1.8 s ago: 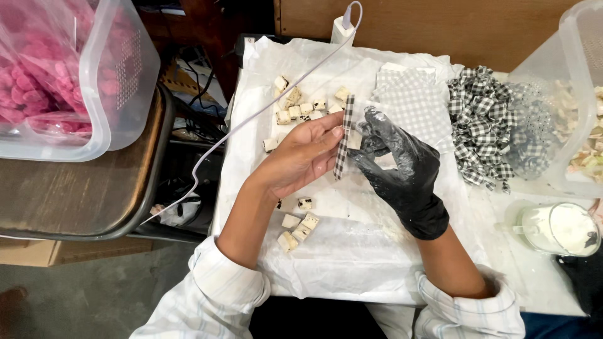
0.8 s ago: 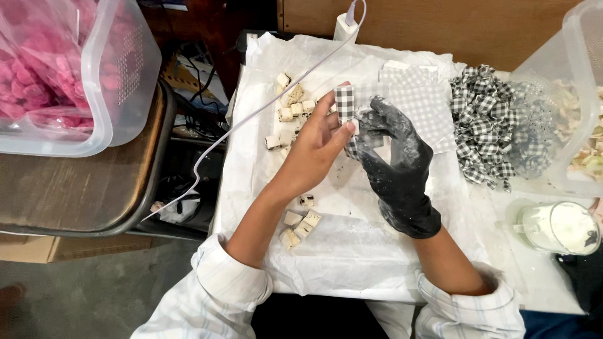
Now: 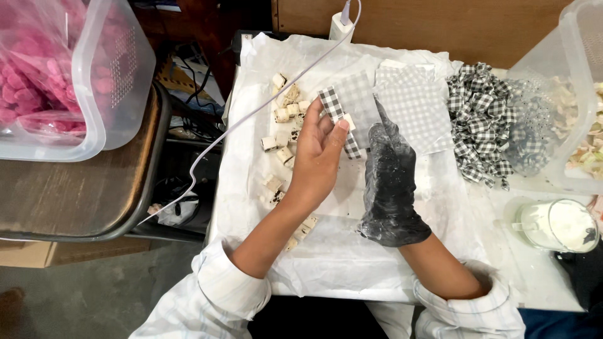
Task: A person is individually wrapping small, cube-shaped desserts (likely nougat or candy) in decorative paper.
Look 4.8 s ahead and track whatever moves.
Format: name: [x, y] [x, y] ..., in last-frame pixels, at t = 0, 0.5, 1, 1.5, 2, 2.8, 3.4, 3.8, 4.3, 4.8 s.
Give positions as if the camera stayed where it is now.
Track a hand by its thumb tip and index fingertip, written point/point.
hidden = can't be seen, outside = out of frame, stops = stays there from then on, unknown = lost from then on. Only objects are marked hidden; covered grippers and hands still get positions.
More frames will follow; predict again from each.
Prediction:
black-and-white checkered wrapper: [349, 115] [340, 113] [338, 112] [367, 120] [373, 133] [367, 128] [357, 130] [360, 132] [354, 139] [347, 133]
left hand: [334, 129]/[323, 101] [333, 126]/[322, 100] [342, 128]/[333, 101] [322, 101]/[343, 90] [342, 142]/[349, 115] [363, 140]/[359, 122] [361, 138]/[360, 120] [361, 142]/[363, 127] [364, 149]/[367, 134] [357, 143]/[359, 128]
right hand: [371, 141]/[375, 122] [352, 138]/[358, 116] [337, 144]/[349, 118] [361, 139]/[381, 115] [379, 152]/[386, 119] [374, 147]/[383, 115] [375, 152]/[388, 116] [375, 157]/[389, 118] [379, 161]/[395, 118] [385, 140]/[376, 127]

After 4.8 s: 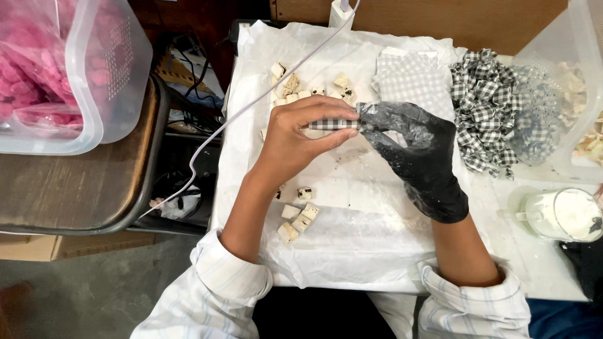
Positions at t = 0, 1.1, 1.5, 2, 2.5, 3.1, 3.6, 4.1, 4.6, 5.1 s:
black-and-white checkered wrapper: [345, 123] [346, 130] [350, 125] [345, 120] [350, 130] [346, 122] [333, 117] [337, 119] [341, 120] [345, 123]
left hand: [355, 134]/[357, 118] [355, 136]/[360, 123] [363, 141]/[353, 77] [359, 135]/[356, 109] [365, 140]/[366, 122] [359, 137]/[357, 112] [352, 130]/[348, 113] [355, 129]/[350, 113] [359, 134]/[354, 108] [362, 140]/[358, 112]
right hand: [385, 131]/[375, 117] [359, 131]/[368, 116] [370, 132]/[381, 113] [362, 123]/[372, 109] [369, 131]/[375, 118] [363, 128]/[385, 98] [349, 139]/[367, 122] [358, 137]/[377, 106] [366, 135]/[394, 97] [365, 129]/[394, 95]

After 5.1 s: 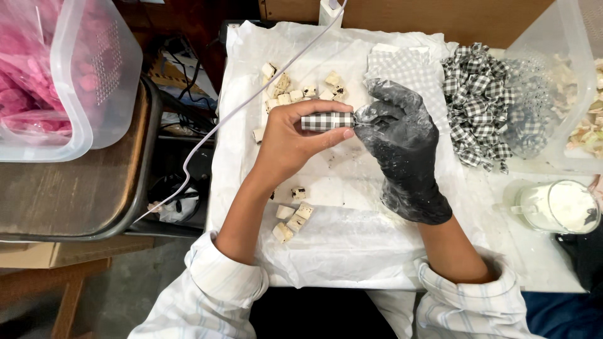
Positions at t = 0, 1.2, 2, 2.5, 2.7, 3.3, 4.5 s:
black-and-white checkered wrapper: [336, 121] [333, 122] [341, 124] [335, 126] [344, 124] [339, 133] [339, 140]
left hand: [353, 138]/[349, 109] [347, 136]/[344, 113] [352, 140]/[348, 112] [348, 129]/[346, 117] [356, 139]/[348, 107] [349, 131]/[348, 125] [346, 125]/[349, 135]
right hand: [358, 126]/[385, 92] [349, 133]/[361, 124] [360, 131]/[385, 95] [351, 133]/[371, 116] [355, 130]/[374, 109] [354, 132]/[371, 122] [356, 149]/[356, 136]

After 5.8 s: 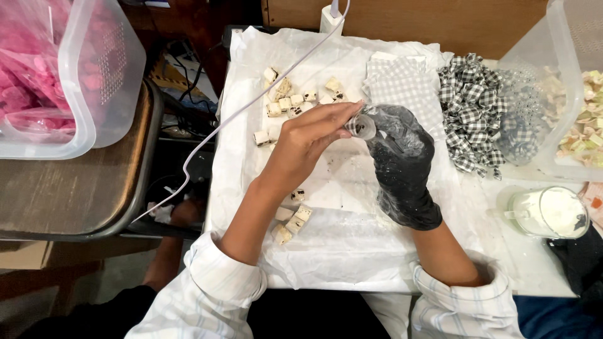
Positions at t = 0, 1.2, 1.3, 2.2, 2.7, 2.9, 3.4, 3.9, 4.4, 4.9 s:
black-and-white checkered wrapper: [360, 125] [345, 124] [343, 122] [339, 125] [339, 126] [344, 127] [356, 125] [353, 122] [346, 122] [347, 124]
left hand: [353, 135]/[363, 111] [350, 144]/[355, 107] [350, 138]/[356, 108] [348, 134]/[349, 121] [350, 136]/[348, 121] [351, 137]/[352, 126] [354, 133]/[350, 124] [351, 130]/[351, 113] [352, 133]/[352, 112] [355, 133]/[359, 113]
right hand: [366, 125]/[376, 116] [357, 132]/[368, 117] [359, 133]/[371, 118] [357, 131]/[372, 117] [351, 132]/[363, 119] [361, 126]/[367, 121] [351, 133]/[363, 116] [350, 138]/[369, 110] [357, 130]/[369, 109] [363, 127]/[373, 115]

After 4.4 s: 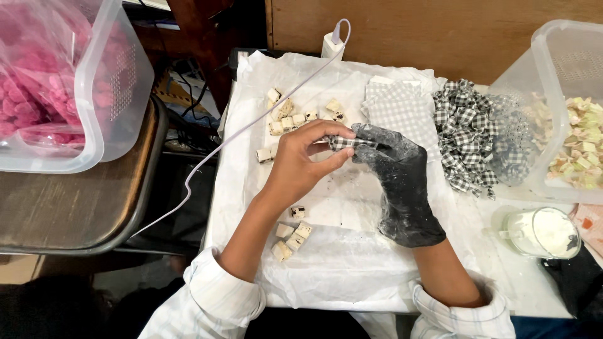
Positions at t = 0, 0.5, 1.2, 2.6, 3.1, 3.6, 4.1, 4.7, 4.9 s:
left hand: [350, 154]/[351, 135] [353, 154]/[357, 136] [347, 162]/[346, 140] [346, 155]/[346, 130] [346, 161]/[352, 140] [347, 166]/[348, 140] [348, 160]/[351, 135] stops
right hand: [355, 150]/[366, 131] [360, 148]/[370, 137] [353, 158]/[363, 138] [352, 162]/[367, 124] [359, 158]/[369, 139] [351, 165]/[364, 141] [354, 154]/[364, 140] [359, 160]/[375, 144] [358, 157]/[374, 141]

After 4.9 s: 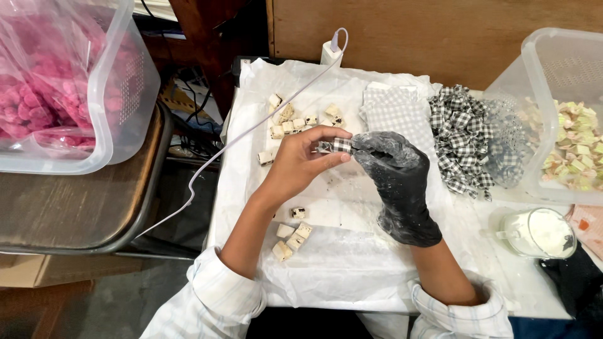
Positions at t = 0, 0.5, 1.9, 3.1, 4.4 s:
right hand: [358, 159]/[373, 143] [359, 155]/[368, 146] [360, 152]/[386, 133] [359, 147]/[387, 134] [357, 153]/[368, 138]

